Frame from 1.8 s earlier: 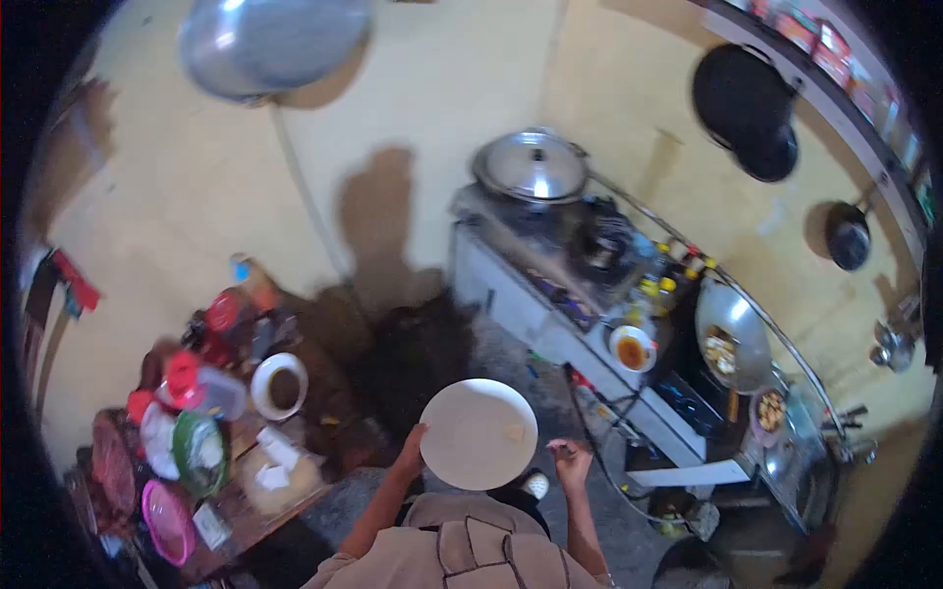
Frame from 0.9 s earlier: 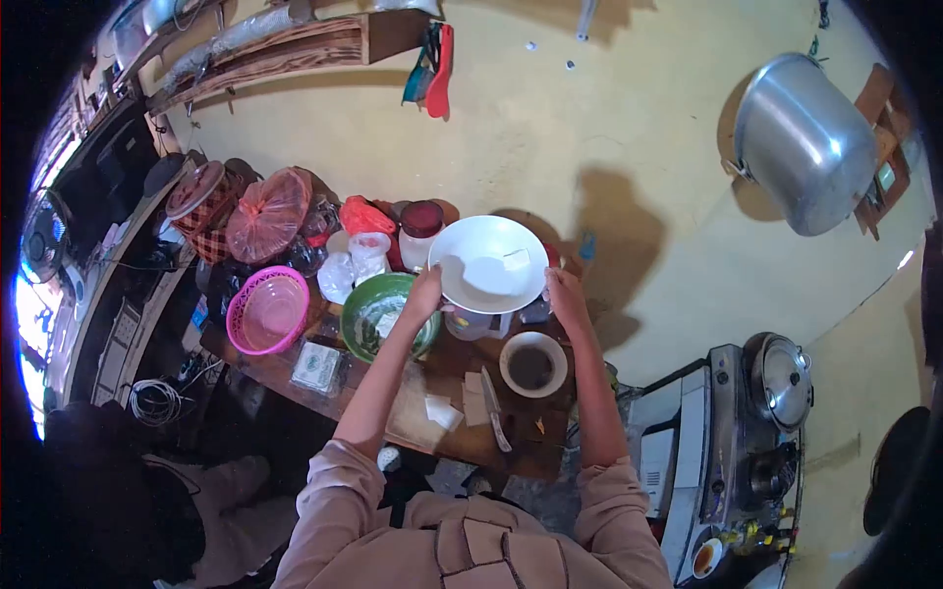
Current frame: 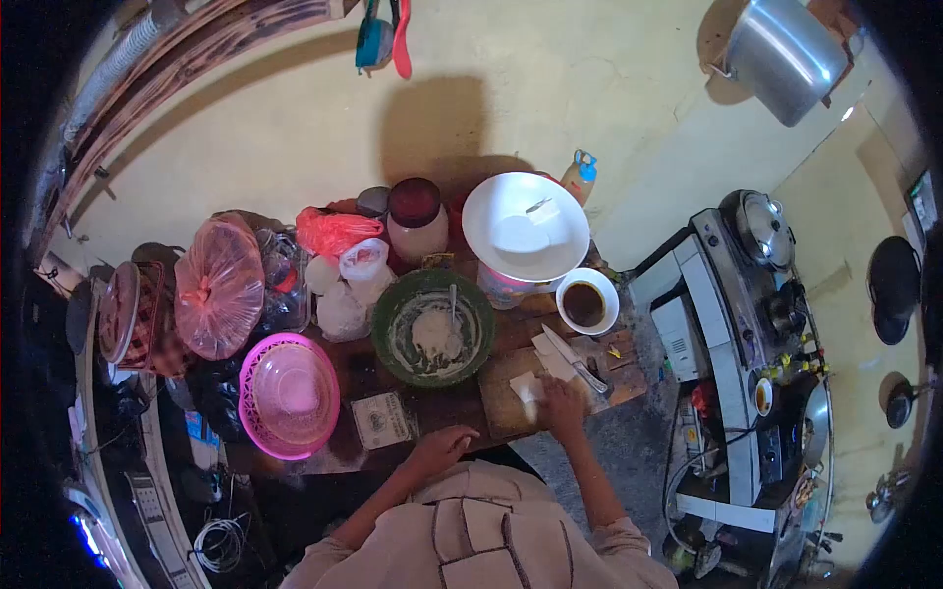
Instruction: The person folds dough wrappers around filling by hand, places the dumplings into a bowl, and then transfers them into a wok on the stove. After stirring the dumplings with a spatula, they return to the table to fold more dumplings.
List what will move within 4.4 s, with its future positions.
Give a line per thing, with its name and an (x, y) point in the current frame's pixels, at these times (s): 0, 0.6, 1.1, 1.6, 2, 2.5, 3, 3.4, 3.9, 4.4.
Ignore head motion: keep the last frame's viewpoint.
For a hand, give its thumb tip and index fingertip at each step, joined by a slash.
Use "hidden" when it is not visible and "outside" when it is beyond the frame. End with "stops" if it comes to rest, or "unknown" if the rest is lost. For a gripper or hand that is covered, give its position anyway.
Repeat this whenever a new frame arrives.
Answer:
square dough wrapper: (532, 392) (529, 388) (423, 385) (411, 388) (413, 396) (406, 387) stops
metal spoon: (452, 305) (452, 305) (449, 325) (446, 347) (457, 337) (435, 367) (429, 365) (442, 368) (437, 375) (447, 380)
left hand: (466, 441)/(471, 432) (474, 422)/(475, 416) (414, 388)/(409, 383) (401, 392)/(397, 394) (403, 399)/(399, 401) (394, 390)/(401, 389) (394, 390)/(400, 389) (392, 390)/(400, 390) (387, 390)/(396, 385) (387, 387)/(398, 382)
right hand: (547, 399)/(547, 381) (537, 391)/(543, 384) (450, 313)/(450, 310) (457, 341)/(457, 340) (468, 342)/(465, 336) (456, 379)/(443, 363) (451, 376)/(438, 366) (464, 369)/(452, 358) (463, 377)/(451, 369) (477, 379)/(463, 367)

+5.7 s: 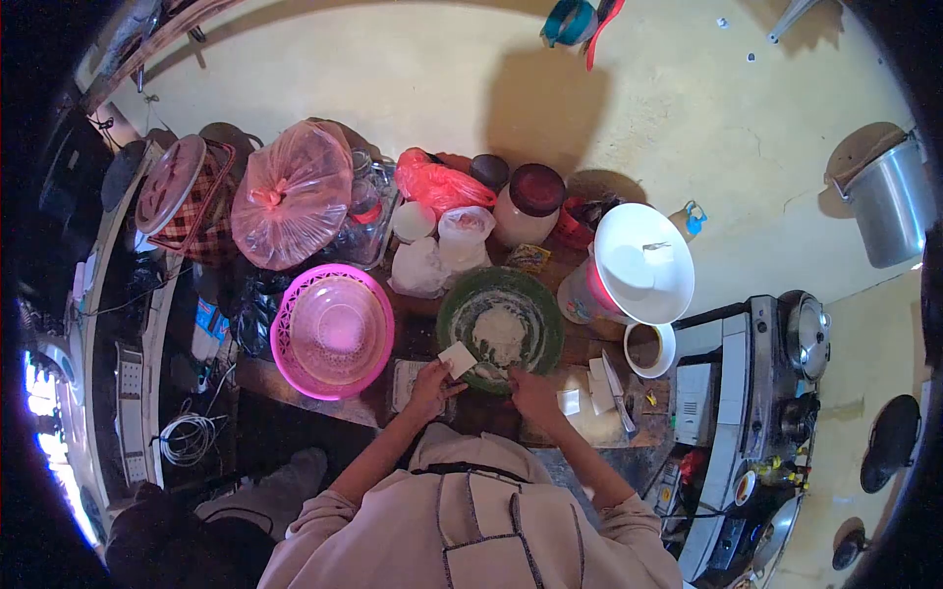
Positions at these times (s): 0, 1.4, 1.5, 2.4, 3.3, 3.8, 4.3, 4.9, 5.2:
square dough wrapper: (457, 359) (502, 347) (502, 347) (485, 342) (495, 357) (494, 358) (503, 358) (499, 360) (499, 345)
metal spoon: (505, 362) (525, 363) (525, 363) (541, 364) hidden hidden hidden hidden hidden
left hand: (446, 363)/(454, 363) (485, 353)/(496, 351) (485, 353)/(497, 351) (474, 346)/(484, 345) (480, 358)/(493, 357) (483, 368)/(495, 343) (493, 365)/(503, 347) (493, 364)/(497, 347) (486, 346)/(483, 325)
right hand: (510, 386)/(516, 378) (538, 378)/(537, 376) (540, 378)/(537, 376) (560, 385)/(556, 380) (529, 367)/(522, 361) (517, 378)/(513, 367) (525, 362)/(529, 350) (511, 361)/(516, 352) (514, 354)/(514, 346)

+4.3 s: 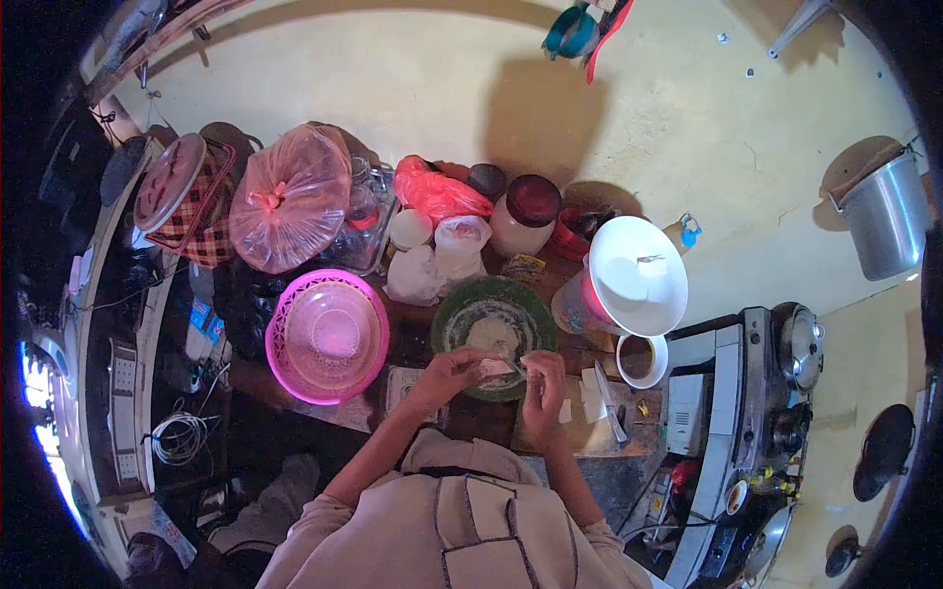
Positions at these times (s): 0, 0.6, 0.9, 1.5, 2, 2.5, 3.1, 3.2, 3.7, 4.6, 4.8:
square dough wrapper: (497, 367) (493, 369) (493, 355) (501, 356) (503, 353) (504, 353) (541, 358) (617, 317) (627, 260) stops
left hand: (486, 374)/(497, 356) (487, 372)/(491, 356) (481, 355)/(478, 334) (492, 364)/(495, 346) (493, 360)/(496, 346) (495, 363)/(497, 346) (495, 351)/(494, 321) (472, 344)/(478, 326) (432, 352)/(443, 344) (539, 317)/(539, 324) (602, 270)/(589, 287)
right hand: (518, 371)/(523, 360) (505, 370)/(510, 361) (507, 364)/(508, 355) (510, 362)/(510, 352) (512, 360)/(514, 350) (515, 362)/(517, 352) (545, 366)/(555, 344) (610, 331)/(626, 314) (654, 252)/(651, 248) (654, 265)/(646, 253) (652, 263)/(646, 250)

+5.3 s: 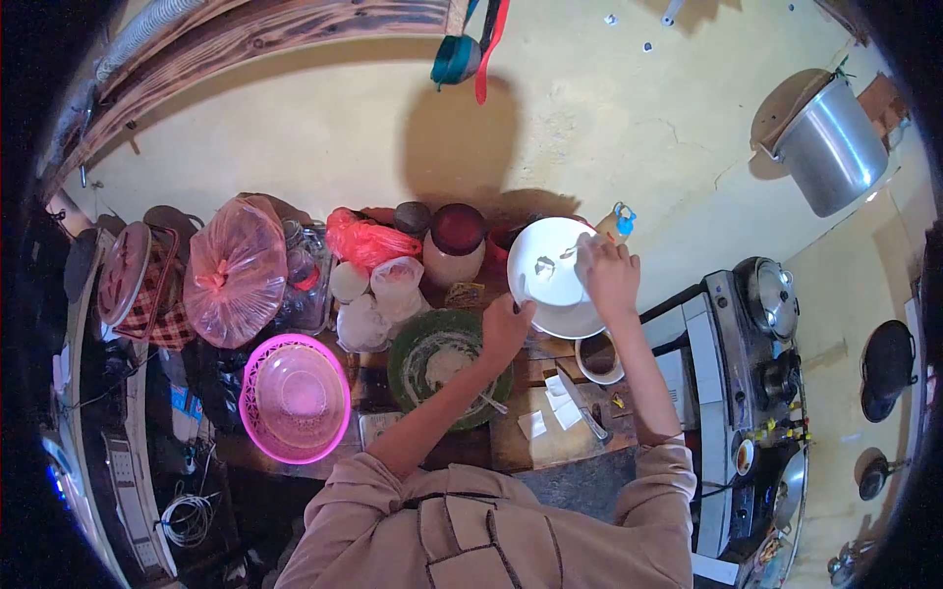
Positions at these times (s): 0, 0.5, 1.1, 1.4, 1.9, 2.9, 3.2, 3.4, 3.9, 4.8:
square dough wrapper: (532, 424) (532, 424) (532, 424) (532, 424) (532, 424) (532, 424) (532, 424) (532, 424) (532, 424) (471, 417)
flat folded dumpling: (570, 258) (565, 259) (567, 261) (583, 251) (517, 293) (592, 258) (572, 264) stops
left hand: (531, 303)/(524, 304) (532, 303)/(527, 303) (535, 304)/(529, 306) (532, 298)/(522, 295) (500, 302)/(498, 290) (493, 294)/(499, 271) (419, 359)/(429, 348) (405, 384)/(414, 374) (414, 409)/(422, 403) (459, 421)/(458, 415)
right hand: (598, 259)/(596, 244) (580, 262)/(588, 247) (579, 262)/(588, 247) (600, 264)/(601, 245) (537, 300)/(543, 288) (598, 268)/(600, 260) (577, 267)/(584, 257) (615, 279)/(621, 260) (532, 434)/(552, 419) (490, 411)/(494, 402)

